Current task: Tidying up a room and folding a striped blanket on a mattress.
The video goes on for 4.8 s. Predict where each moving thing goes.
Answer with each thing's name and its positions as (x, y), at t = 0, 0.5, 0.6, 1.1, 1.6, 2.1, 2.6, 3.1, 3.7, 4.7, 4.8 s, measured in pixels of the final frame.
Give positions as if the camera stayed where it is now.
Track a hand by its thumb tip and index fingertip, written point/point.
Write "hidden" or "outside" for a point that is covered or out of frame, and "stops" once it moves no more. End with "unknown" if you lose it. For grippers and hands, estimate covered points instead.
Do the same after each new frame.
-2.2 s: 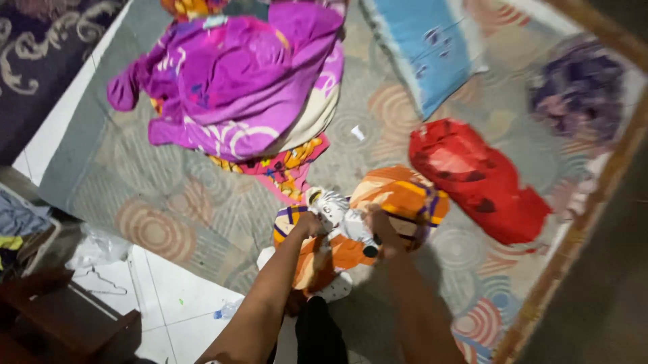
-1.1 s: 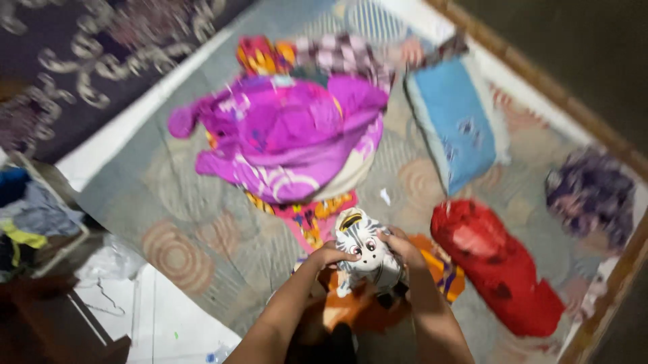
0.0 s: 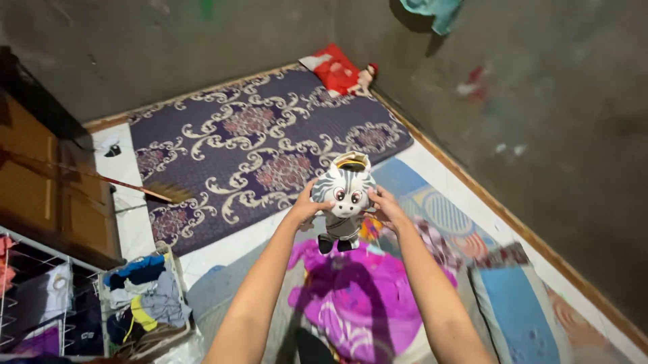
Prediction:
zebra plush toy: (342, 202) (319, 124) (313, 111) (290, 61) (276, 28) outside outside outside outside outside outside
left hand: (335, 205)/(323, 179) (310, 121)/(298, 105) (304, 109)/(292, 94) (280, 56)/(275, 45) (267, 23)/(262, 16) outside outside outside outside outside outside
right hand: (368, 190)/(364, 186) (338, 104)/(334, 105) (330, 93)/(327, 94) (304, 45)/(304, 49) (287, 10)/(288, 17) outside outside outside outside outside outside

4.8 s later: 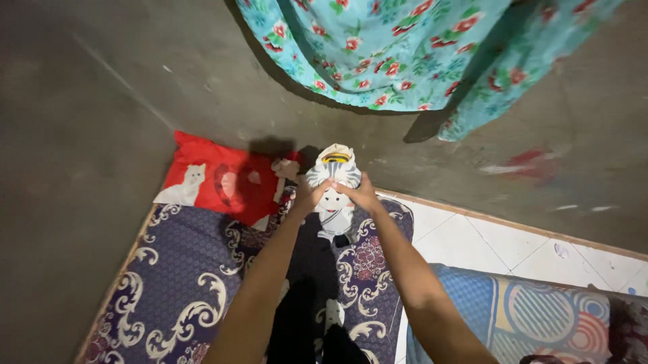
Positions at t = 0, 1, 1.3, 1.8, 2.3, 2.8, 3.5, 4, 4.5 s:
zebra plush toy: (334, 192) (332, 183) (334, 168) (334, 172) (327, 201) (327, 201) (327, 201) hidden hidden
left hand: (331, 181)/(314, 173) (321, 177)/(314, 168) (325, 156)/(322, 148) (324, 161)/(319, 155) (326, 196)/(322, 196) (373, 206)/(370, 201) (519, 343)/(512, 336) outside outside
right hand: (335, 186)/(355, 176) (346, 177)/(347, 176) (350, 161)/(351, 160) (349, 164)/(352, 166) (369, 208)/(368, 211) (404, 224)/(415, 231) outside outside outside

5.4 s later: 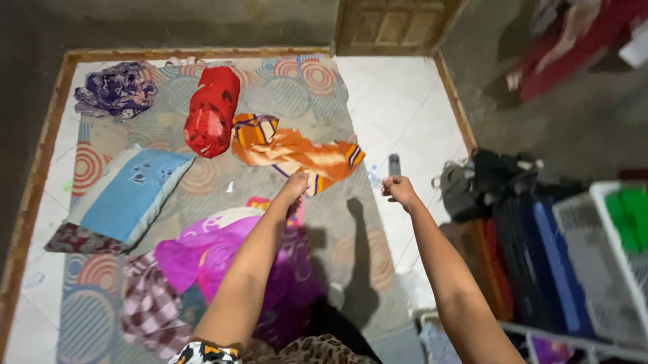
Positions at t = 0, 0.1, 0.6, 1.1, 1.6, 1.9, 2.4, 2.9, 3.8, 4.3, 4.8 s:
orange striped blanket: (299, 154) (299, 154) (299, 154) (299, 154) (299, 154) (299, 154) (299, 154) (299, 154) (299, 154) (201, 121) (218, 102)
left hand: (308, 168)/(309, 180) (316, 152)/(318, 164) (300, 84)/(301, 92) (272, 23)/(274, 34) (210, 7)/(215, 18) (188, 20)/(196, 29) (212, 70)/(219, 74) (237, 98)/(244, 99) (238, 110)/(236, 131) (250, 124)/(246, 127) (230, 88)/(221, 88)
right hand: (382, 178)/(381, 184) (392, 157)/(391, 162) (373, 78)/(372, 84) (314, 5)/(318, 13) outside outside (184, 41)/(189, 42) (197, 72)/(200, 75) (233, 91)/(204, 95) (230, 91)/(208, 96) (215, 84)/(214, 85)

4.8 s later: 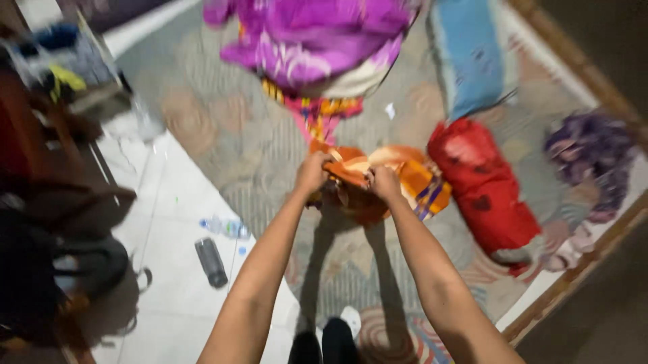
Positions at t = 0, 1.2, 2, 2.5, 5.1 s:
orange striped blanket: (375, 182) (361, 183) (363, 174) (354, 160) (341, 96)
left hand: (325, 171)/(334, 159) (303, 106)/(309, 103) (326, 86)/(345, 70) (266, 38)/(285, 6) unknown
right hand: (368, 174)/(370, 176) (431, 112)/(416, 86) (412, 138)/(413, 109) (439, 181)/(444, 175) (460, 95)/(454, 87)

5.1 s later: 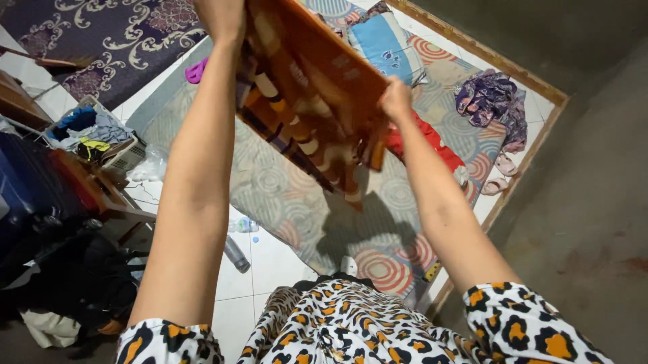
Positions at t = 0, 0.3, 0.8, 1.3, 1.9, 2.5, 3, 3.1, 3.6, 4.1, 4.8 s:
orange striped blanket: (314, 96) (320, 104) (318, 144) (341, 182) (351, 181) (344, 161) (341, 154) (337, 154) (330, 154) (355, 155) (367, 120)
right hand: (388, 86)/(384, 82) (400, 107)/(406, 100) (401, 128)/(401, 135) (373, 124)/(370, 129) (361, 129)/(356, 133) (371, 124)/(374, 127) (385, 109)/(389, 102) (385, 123)/(386, 118) (361, 123)/(361, 125) (398, 64)/(404, 77) (527, 14)/(523, 18)

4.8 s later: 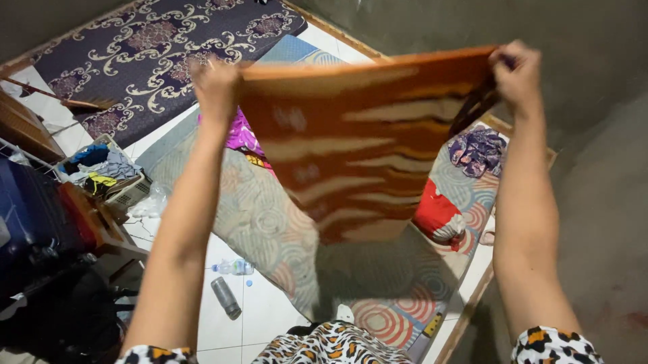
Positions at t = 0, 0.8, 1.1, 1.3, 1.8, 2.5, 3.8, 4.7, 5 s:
orange striped blanket: (359, 142) (343, 121) (347, 134) (350, 151) (353, 165) (338, 177) (348, 144) (312, 123) (302, 141)
left hand: (229, 74)/(231, 78) (208, 69)/(211, 65) (226, 90)/(225, 91) (231, 105)/(232, 99) (244, 117)/(245, 114) (333, 110)/(330, 111) (311, 122)/(309, 104) (274, 79)/(258, 57) (316, 112)/(305, 66)
right hand: (495, 59)/(491, 61) (455, 56)/(458, 47) (452, 72)/(455, 69) (462, 92)/(461, 96) (471, 98)/(468, 102) (356, 105)/(358, 107) (399, 59)/(396, 68) (367, 55)/(364, 63) (319, 70)/(318, 74)

